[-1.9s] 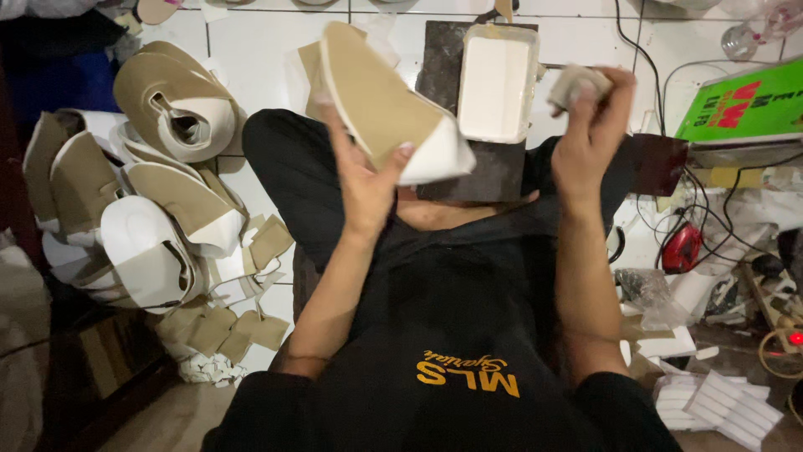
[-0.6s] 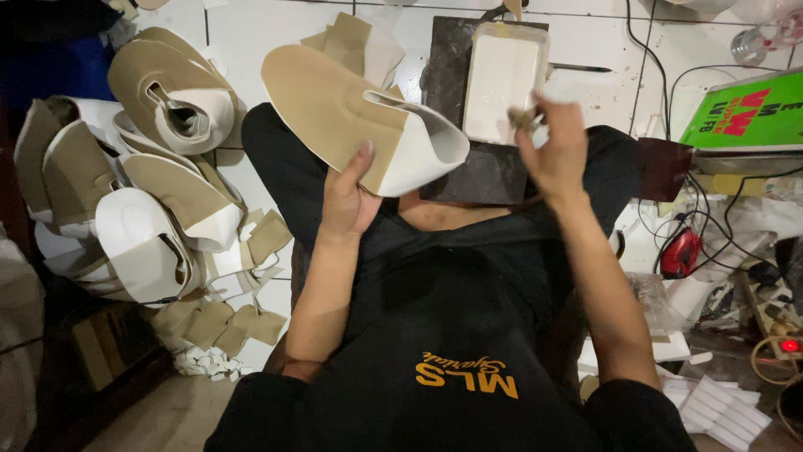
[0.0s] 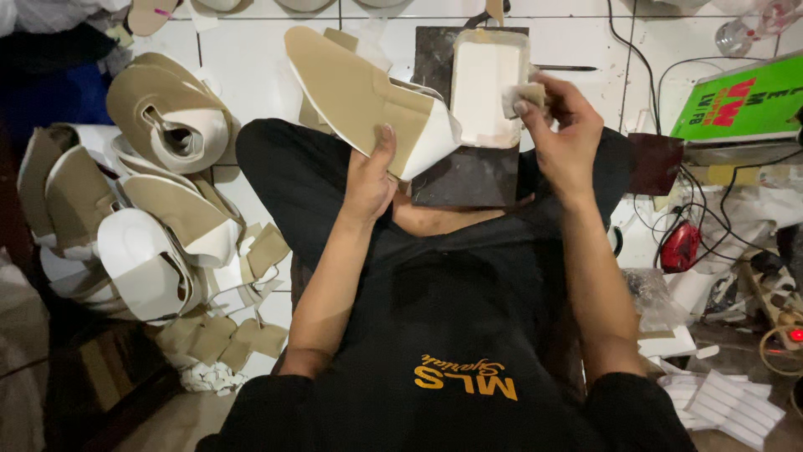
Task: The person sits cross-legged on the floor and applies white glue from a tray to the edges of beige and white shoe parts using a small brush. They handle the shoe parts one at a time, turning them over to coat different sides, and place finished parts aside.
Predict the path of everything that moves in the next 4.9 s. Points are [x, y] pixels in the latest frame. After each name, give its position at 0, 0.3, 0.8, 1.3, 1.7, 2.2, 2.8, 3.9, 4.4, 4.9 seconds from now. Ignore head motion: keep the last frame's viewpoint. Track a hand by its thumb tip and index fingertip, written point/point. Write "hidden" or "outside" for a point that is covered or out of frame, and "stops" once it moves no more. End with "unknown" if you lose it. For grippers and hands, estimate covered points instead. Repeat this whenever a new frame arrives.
beige and white shoe upper: [374, 109] [387, 112] [384, 118] [387, 122] [402, 133] [393, 130] [386, 132] [384, 146] [434, 148] [427, 147]
small glue applicator pad: [524, 98] [469, 114] [427, 182] [427, 190] [474, 139] [460, 162] [461, 159] [497, 133] [442, 150] [435, 162]
left hand: [385, 129]/[390, 112] [410, 140]/[410, 118] [396, 130]/[421, 119] [403, 141]/[429, 132] [408, 158]/[422, 141] [408, 154]/[419, 136] [406, 151]/[409, 133] [399, 191]/[389, 150] [436, 205]/[448, 182] [430, 196]/[439, 163]
right hand: [520, 112]/[534, 87] [469, 127]/[473, 108] [431, 201]/[422, 190] [437, 208]/[432, 203] [473, 150]/[472, 136] [461, 178]/[456, 167] [458, 170]/[461, 171] [497, 150]/[498, 132] [453, 157]/[444, 153] [441, 168]/[433, 167]

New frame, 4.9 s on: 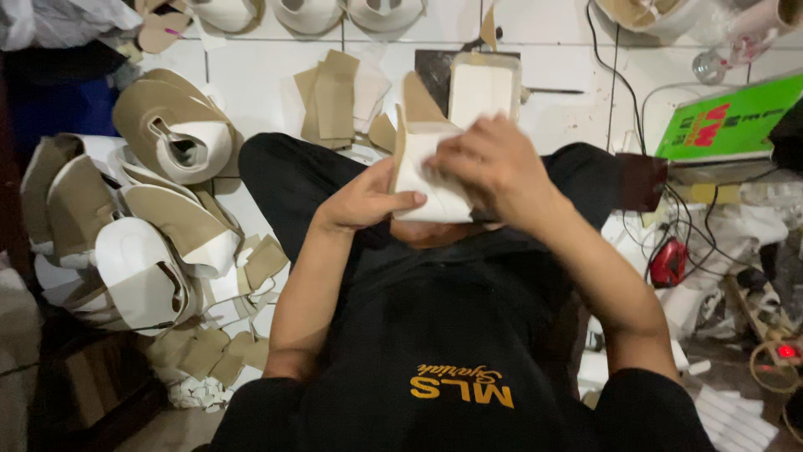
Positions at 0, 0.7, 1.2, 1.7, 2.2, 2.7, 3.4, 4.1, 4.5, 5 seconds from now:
beige and white shoe upper: [427, 157] [412, 168] [409, 165] [379, 167] [387, 169] [408, 179] [416, 182] [396, 170] [399, 169] [363, 150]
small glue applicator pad: [435, 169] [480, 161] [494, 170] [469, 165] [477, 173] [492, 165] [483, 177] [506, 189] [504, 162] [483, 106]
left hand: [429, 204]/[438, 173] [433, 199]/[424, 158] [439, 215]/[430, 166] [445, 216]/[447, 187] [452, 223]/[460, 203] [445, 244]/[448, 200] [433, 249]/[447, 209] [414, 217]/[412, 168] [416, 214]/[412, 164] [382, 187]/[367, 147]
right hand: [441, 174]/[433, 174] [486, 168]/[483, 156] [493, 173]/[499, 169] [458, 178]/[474, 168] [465, 179]/[485, 186] [476, 175]/[496, 164] [492, 172]/[486, 176] [516, 210]/[506, 200] [497, 159]/[498, 161] [486, 112]/[498, 116]

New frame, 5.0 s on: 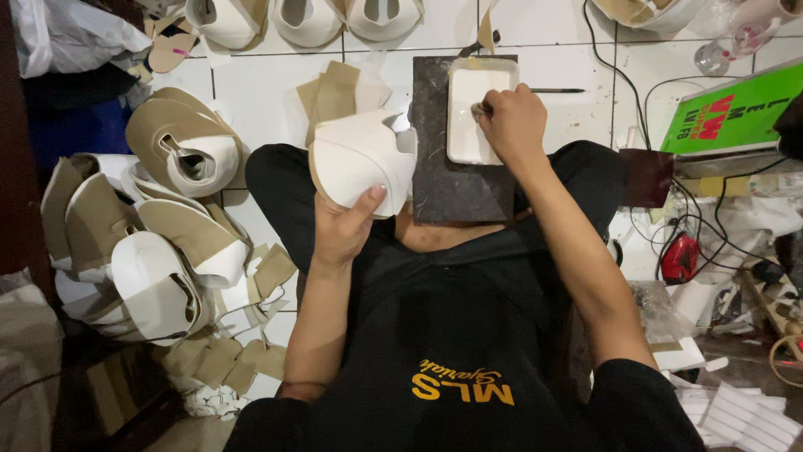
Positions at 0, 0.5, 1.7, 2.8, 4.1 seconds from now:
beige and white shoe upper: [361, 161] [357, 151] [413, 173] [431, 189] [412, 180]
small glue applicator pad: [481, 112] [486, 154] [452, 184] [492, 149] [492, 173]
left hand: [382, 196]/[365, 158] [369, 172]/[352, 127] [391, 172]/[432, 158] [412, 206]/[440, 179] [442, 213]/[435, 172]
right hand: [484, 118]/[496, 122] [487, 170]/[494, 159] [454, 198]/[454, 189] [488, 148]/[497, 145] [469, 186]/[493, 170]

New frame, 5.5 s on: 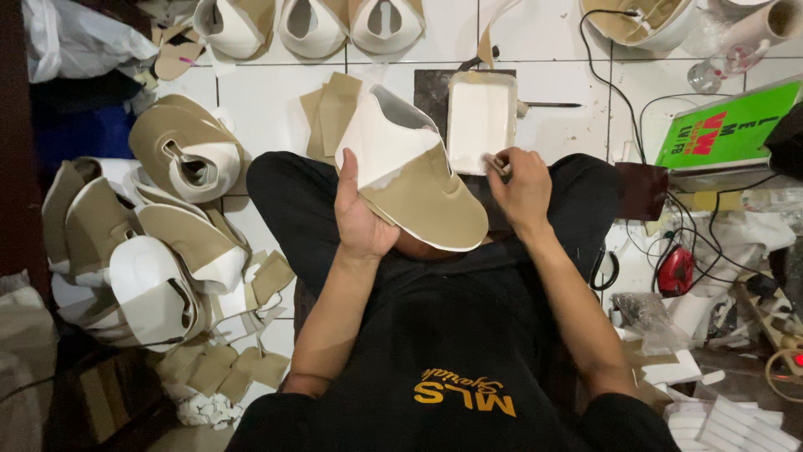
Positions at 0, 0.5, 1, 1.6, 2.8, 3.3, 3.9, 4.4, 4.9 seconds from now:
beige and white shoe upper: [408, 176] [432, 176] [425, 174] [427, 165] [431, 186] [437, 190] [437, 201] stops
small glue applicator pad: [496, 163] [503, 150] [480, 159] [434, 207] [439, 213] [459, 199] [490, 180] stops
left hand: [350, 159]/[388, 128] [390, 169]/[424, 144] [394, 178]/[430, 149] [392, 180]/[445, 156] [408, 183]/[471, 190] [427, 199]/[472, 210] [407, 178]/[438, 171] [401, 170]/[440, 165] [417, 181]/[433, 167]
right hand: [492, 177]/[501, 167] [494, 159]/[514, 149] [478, 168]/[498, 168] [428, 223]/[449, 219] [448, 214]/[454, 211] [461, 208]/[460, 200] [482, 190]/[488, 177] [501, 192]/[490, 183] [504, 185]/[492, 180]

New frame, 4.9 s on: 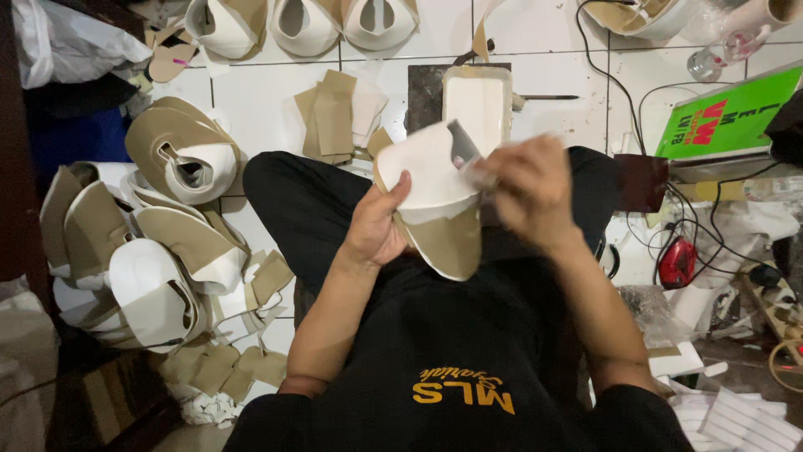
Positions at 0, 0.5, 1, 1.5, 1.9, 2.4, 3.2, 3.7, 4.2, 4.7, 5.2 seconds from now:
beige and white shoe upper: [429, 197] [425, 188] [418, 185] [429, 184] [439, 198] [428, 170] [418, 183] [407, 132] outside outside [446, 13]
small glue applicator pad: [477, 175] [465, 174] [443, 202] [472, 154] [531, 176] [522, 177] [496, 174] [449, 127] outside [444, 32] [492, 85]
left hand: [408, 178]/[425, 163] [427, 198]/[434, 170] [412, 188]/[432, 172] [413, 187]/[451, 177] [379, 172]/[427, 157] [405, 199]/[418, 154] [417, 213]/[422, 179] [442, 162]/[438, 132] [420, 110]/[452, 54] [670, 250]/[663, 225] [306, 95]/[293, 82]
right hand: [495, 180]/[483, 175] [468, 179]/[467, 173] [445, 213]/[444, 213] [479, 164]/[472, 152] [510, 181]/[521, 168] [504, 184]/[513, 177] [492, 179]/[501, 167] [454, 145]/[444, 113] outside [437, 49]/[440, 44] [491, 95]/[501, 82]

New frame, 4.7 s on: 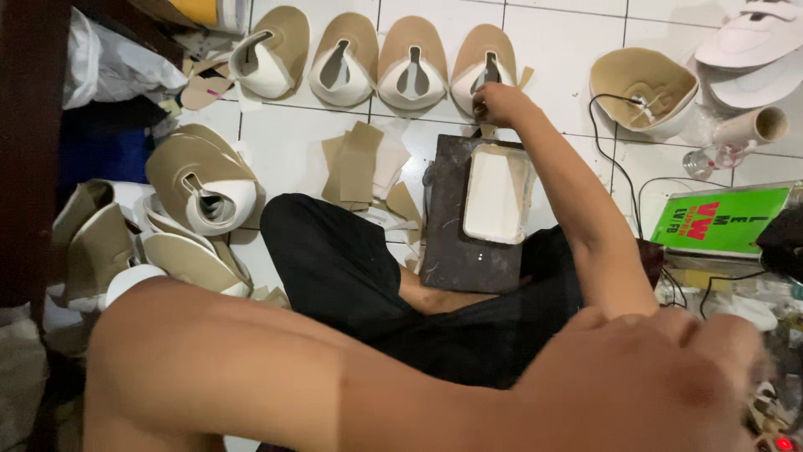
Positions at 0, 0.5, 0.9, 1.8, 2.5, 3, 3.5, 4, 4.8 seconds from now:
beige and white shoe upper: [483, 69] [486, 98] stops
small glue applicator pad: [482, 113] [524, 169] [505, 212] [524, 213] [504, 183] [507, 220] [502, 234] [507, 232] [555, 218]
beige and white shoe upper: [202, 182] [202, 182] [202, 182] [208, 183] [310, 257] [309, 268] [313, 263] [356, 247] [392, 197]
beige and white shoe upper: hidden hidden hidden [233, 211] [295, 156] stops
left hand: outside/[734, 392] [371, 178]/[363, 166] [247, 251]/[207, 239] [179, 220]/[179, 222] [300, 298]/[311, 304] [315, 287]/[284, 293] [299, 306]/[268, 289] [329, 278]/[355, 263] [416, 241]/[412, 211]
right hand: [474, 126]/[476, 122] [521, 178]/[532, 168] [510, 223]/[518, 211] [523, 222]/[530, 212] [508, 192]/[513, 186] [501, 236]/[509, 226] [496, 247]/[502, 234] [503, 244]/[514, 233] [550, 229]/[561, 217]

